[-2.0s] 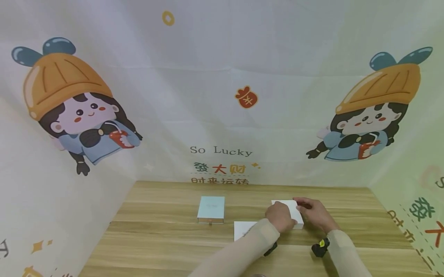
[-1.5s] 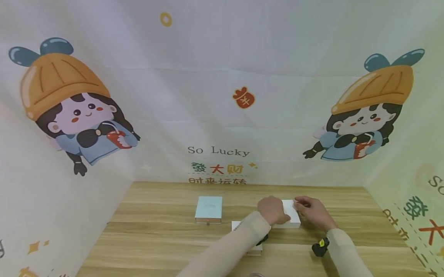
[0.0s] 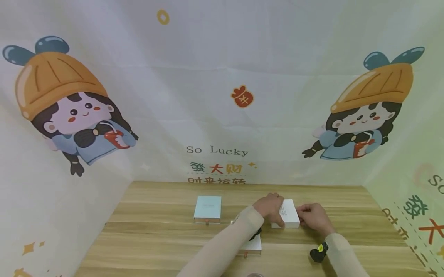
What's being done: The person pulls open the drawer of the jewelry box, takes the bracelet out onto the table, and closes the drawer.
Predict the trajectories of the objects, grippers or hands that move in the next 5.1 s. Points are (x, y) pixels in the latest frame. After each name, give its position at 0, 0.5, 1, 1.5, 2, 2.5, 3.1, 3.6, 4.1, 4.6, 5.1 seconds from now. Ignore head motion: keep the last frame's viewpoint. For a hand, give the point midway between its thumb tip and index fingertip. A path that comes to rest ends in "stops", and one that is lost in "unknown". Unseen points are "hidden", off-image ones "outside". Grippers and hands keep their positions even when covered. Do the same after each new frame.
right hand: (286, 207) (288, 208) (291, 208) (294, 208) (297, 208) (300, 208) (303, 207) (305, 207) stops

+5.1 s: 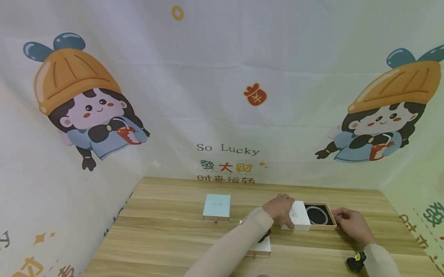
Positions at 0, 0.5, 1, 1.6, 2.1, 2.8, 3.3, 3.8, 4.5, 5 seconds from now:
translucent bangle bracelet: (317, 215) (317, 215) (317, 215) (316, 213) (313, 213) (313, 212) (314, 214) (307, 231) (294, 272) (297, 271)
right hand: (320, 210) (318, 205) (307, 206) (299, 208) (296, 208) (297, 208) (299, 207) (294, 223) (285, 263) unknown

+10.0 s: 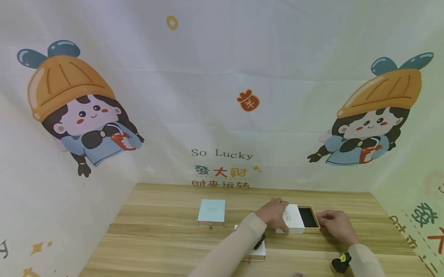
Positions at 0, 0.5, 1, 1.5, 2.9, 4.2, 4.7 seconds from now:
left hand: (278, 212) (278, 211) (278, 212) (280, 211) (270, 212) (268, 208) (267, 205)
right hand: (306, 213) (301, 213) (292, 214) (291, 212) (284, 204) (287, 210) (290, 212)

